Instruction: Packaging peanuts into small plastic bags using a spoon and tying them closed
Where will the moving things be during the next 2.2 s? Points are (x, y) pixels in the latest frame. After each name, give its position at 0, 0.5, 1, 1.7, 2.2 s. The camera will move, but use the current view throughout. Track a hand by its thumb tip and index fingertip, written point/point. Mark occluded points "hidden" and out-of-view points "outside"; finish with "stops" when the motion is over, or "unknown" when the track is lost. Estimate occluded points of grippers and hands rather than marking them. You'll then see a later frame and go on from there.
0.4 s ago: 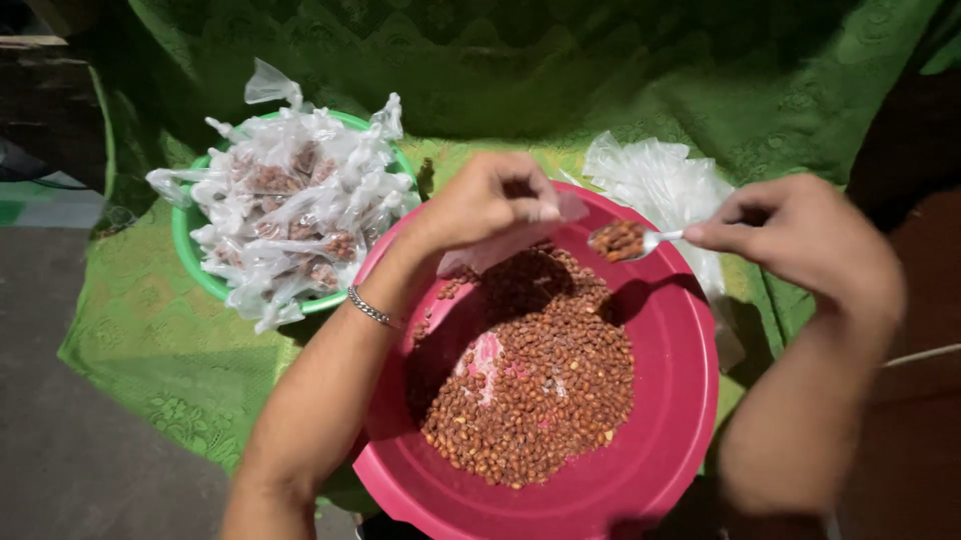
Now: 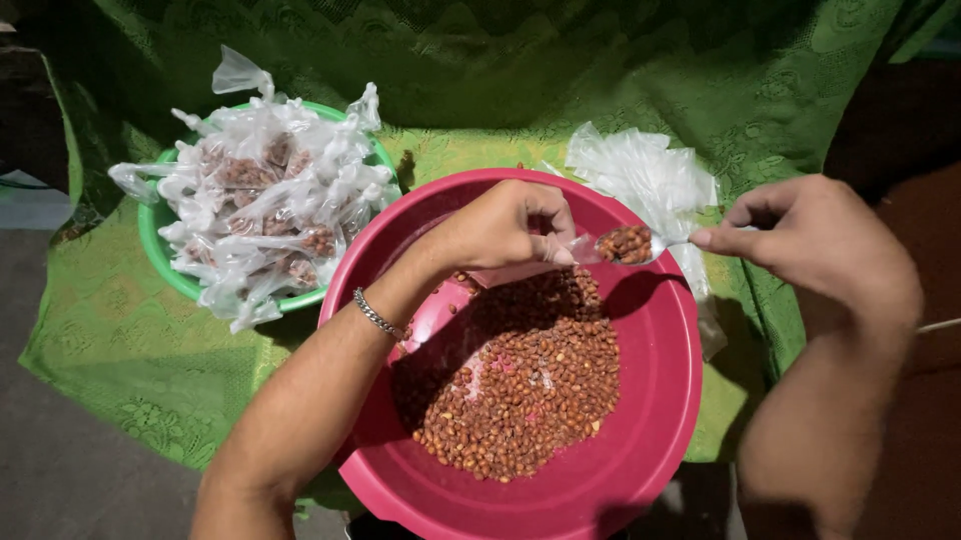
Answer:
metal spoon: (656, 243) (640, 249) (648, 229) (632, 225) (635, 198)
small clear plastic bag: (529, 266) (530, 265) (539, 264) (547, 256) (541, 241)
spoonful of peanuts: (626, 245) (611, 252) (611, 236) (589, 237) (538, 244)
left hand: (568, 266)/(566, 245) (571, 245)/(571, 249) (578, 232)/(576, 245) (580, 227)/(584, 246) (573, 210)/(581, 224)
right hand: (690, 240)/(731, 256) (675, 243)/(712, 251) (682, 225)/(735, 223) (656, 226)/(698, 209) (653, 202)/(715, 191)

